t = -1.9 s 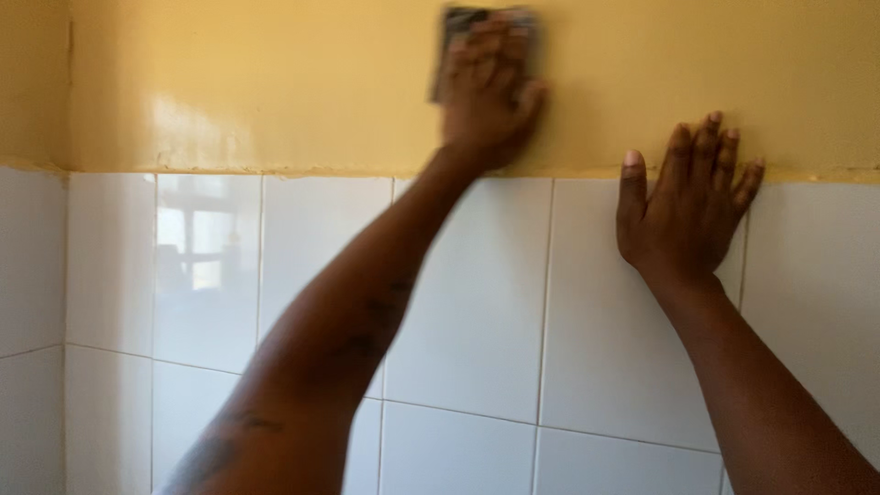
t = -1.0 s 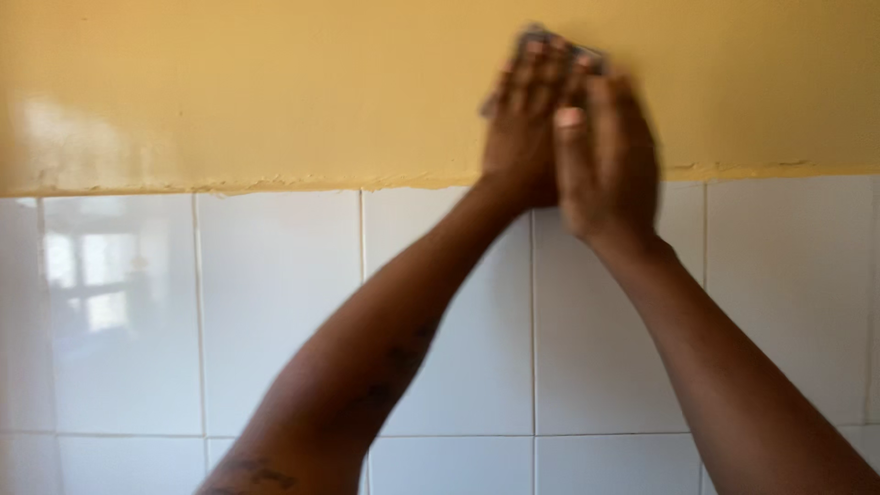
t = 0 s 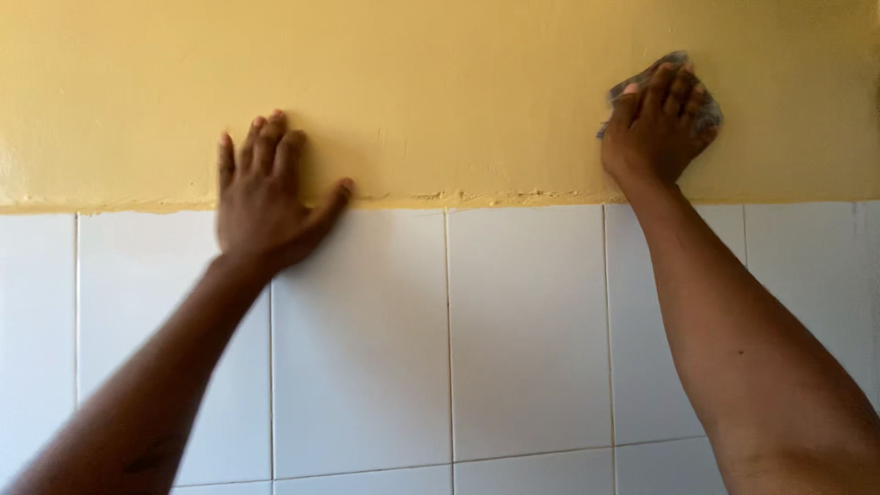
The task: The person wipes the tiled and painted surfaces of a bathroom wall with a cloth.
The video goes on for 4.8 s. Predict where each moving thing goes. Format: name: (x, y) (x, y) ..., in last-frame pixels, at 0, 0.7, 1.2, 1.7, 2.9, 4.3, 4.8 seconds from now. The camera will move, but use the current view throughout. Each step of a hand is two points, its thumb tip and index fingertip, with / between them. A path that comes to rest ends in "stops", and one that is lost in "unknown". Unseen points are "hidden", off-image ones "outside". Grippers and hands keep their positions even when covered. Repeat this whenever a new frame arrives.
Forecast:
brown and blue patterned cloth: (660, 102) (633, 23) (302, 49) (632, 66) (361, 148) (436, 150) (667, 164)
left hand: (343, 184)/(302, 135) (355, 199)/(297, 140) (346, 197)/(289, 129) (347, 193)/(288, 142) (319, 196)/(264, 140) (297, 184)/(255, 140) (313, 189)/(270, 142)
right hand: (619, 87)/(660, 51) (541, 61)/(574, 10) (262, 71)/(266, 1) (601, 53)/(657, 9) (328, 179)/(330, 114) (402, 162)/(432, 103) (624, 178)/(664, 129)

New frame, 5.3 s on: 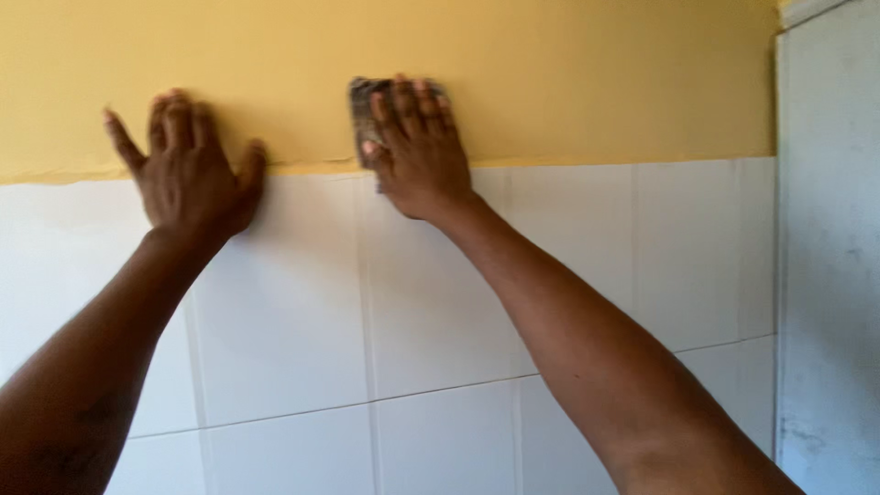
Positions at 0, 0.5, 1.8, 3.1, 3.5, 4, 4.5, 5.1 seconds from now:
brown and blue patterned cloth: (397, 122) (684, 85) (424, 59) (547, 99) (425, 110) (538, 108) (443, 163) (398, 183)
left hand: (262, 150)/(201, 106) (446, 199)/(403, 139) (436, 201)/(395, 145) (340, 199)/(304, 147) (330, 189)/(293, 140) (323, 189)/(288, 139) stops
right hand: (373, 147)/(381, 92) (653, 78)/(694, 55) (390, 67)/(404, 10) (510, 84)/(539, 57) (399, 132)/(414, 88) (508, 108)/(545, 74) (410, 173)/(430, 146) (367, 199)/(376, 160)

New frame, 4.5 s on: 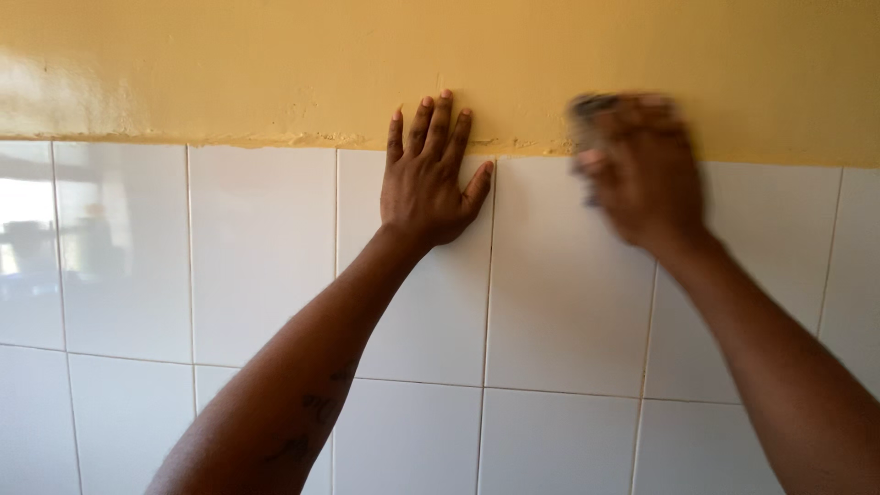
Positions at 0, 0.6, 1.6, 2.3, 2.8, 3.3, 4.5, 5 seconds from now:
brown and blue patterned cloth: (623, 143) (566, 161) (742, 169) (552, 165) (571, 164) (330, 156) (589, 174) (509, 214)
left hand: (488, 165)/(462, 106) (490, 166)/(460, 111) (489, 165)/(463, 114) (470, 174)/(440, 115) (331, 199)/(292, 150) (301, 198)/(281, 154) (312, 206)/(284, 159) (309, 206)/(281, 158)
right hand: (584, 151)/(606, 124) (529, 176)/(545, 134) (697, 163)/(725, 144) (507, 169)/(539, 139) (517, 158)/(551, 143) (288, 161)/(310, 133) (543, 165)/(580, 141) (501, 232)/(516, 177)

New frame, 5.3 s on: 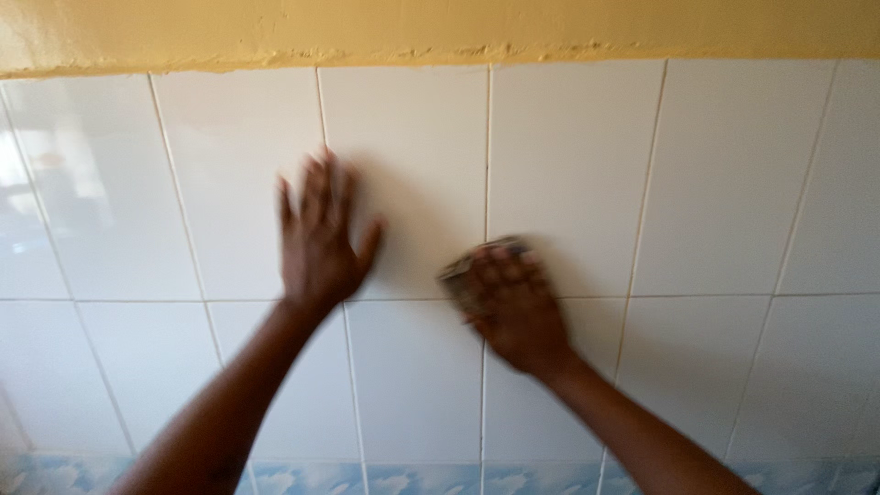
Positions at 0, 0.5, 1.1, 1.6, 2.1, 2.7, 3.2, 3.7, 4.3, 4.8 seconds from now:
brown and blue patterned cloth: (494, 281) (435, 152) (576, 106) (579, 65) (361, 141) (591, 233) (645, 162) (665, 153) (600, 188) (711, 198)
left hand: (378, 225)/(346, 170) (388, 296)/(369, 246) (385, 294)/(360, 248) (384, 296)/(360, 248) (384, 295)/(361, 248) stops
right hand: (462, 315)/(469, 256) (395, 185)/(412, 123) (511, 132)/(559, 85) (511, 81)/(576, 23) (330, 188)/(333, 120) (543, 239)/(593, 195) (588, 167)/(654, 125) (596, 171)/(662, 125) (539, 218)/(582, 170) (656, 211)/(718, 167)

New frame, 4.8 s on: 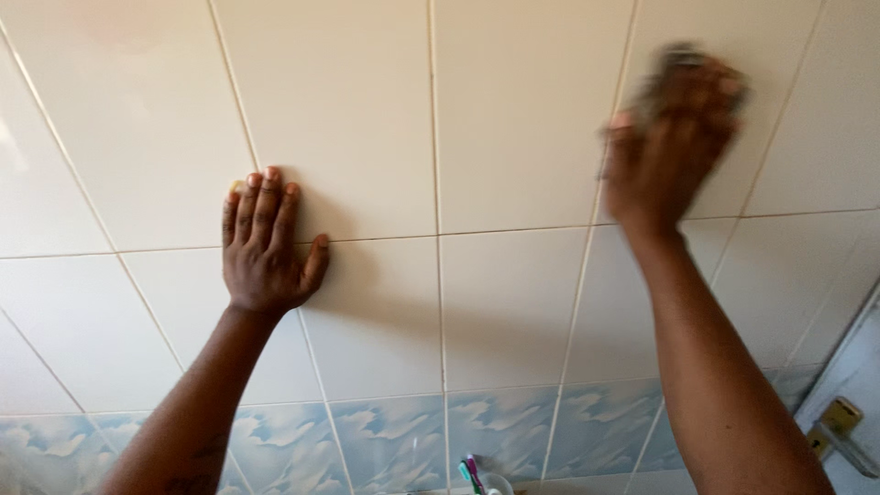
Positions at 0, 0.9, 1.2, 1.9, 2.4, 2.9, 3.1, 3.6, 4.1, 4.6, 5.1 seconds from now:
brown and blue patterned cloth: (681, 102) (635, 204) outside outside outside outside outside outside outside outside outside
left hand: (320, 232)/(289, 181) (460, 190)/(439, 126) (460, 190)/(438, 128) (461, 191)/(438, 129) (464, 190)/(440, 129) (460, 192)/(437, 131) (462, 190)/(437, 130) (460, 193)/(435, 130) (459, 192)/(433, 131) stops
right hand: (618, 120)/(691, 64) (583, 220)/(640, 170) (599, 24)/outside (586, 27)/outside outside outside outside outside outside outside outside

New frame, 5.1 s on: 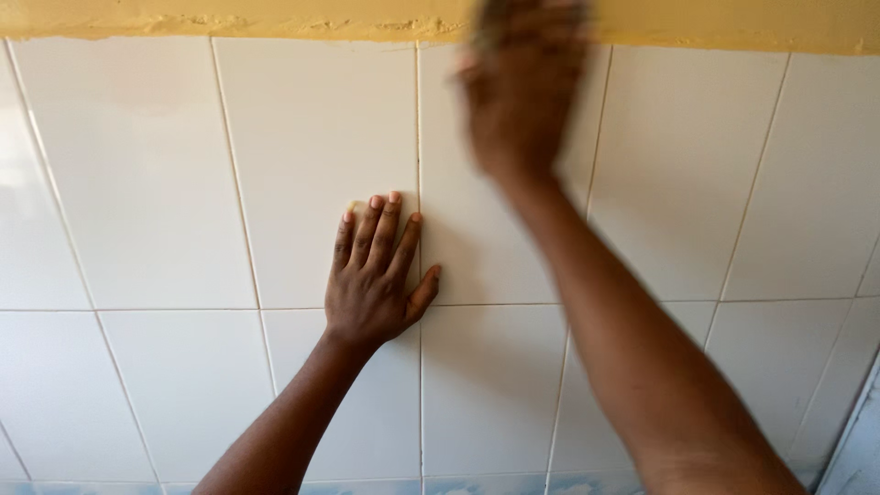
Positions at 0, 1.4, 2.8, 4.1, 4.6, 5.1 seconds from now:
brown and blue patterned cloth: (529, 30) (404, 302) outside outside outside outside
left hand: (436, 269)/(411, 215) (336, 371)/(290, 329) outside outside outside outside
right hand: (461, 62)/(514, 3) (388, 344)/(389, 298) outside outside outside outside

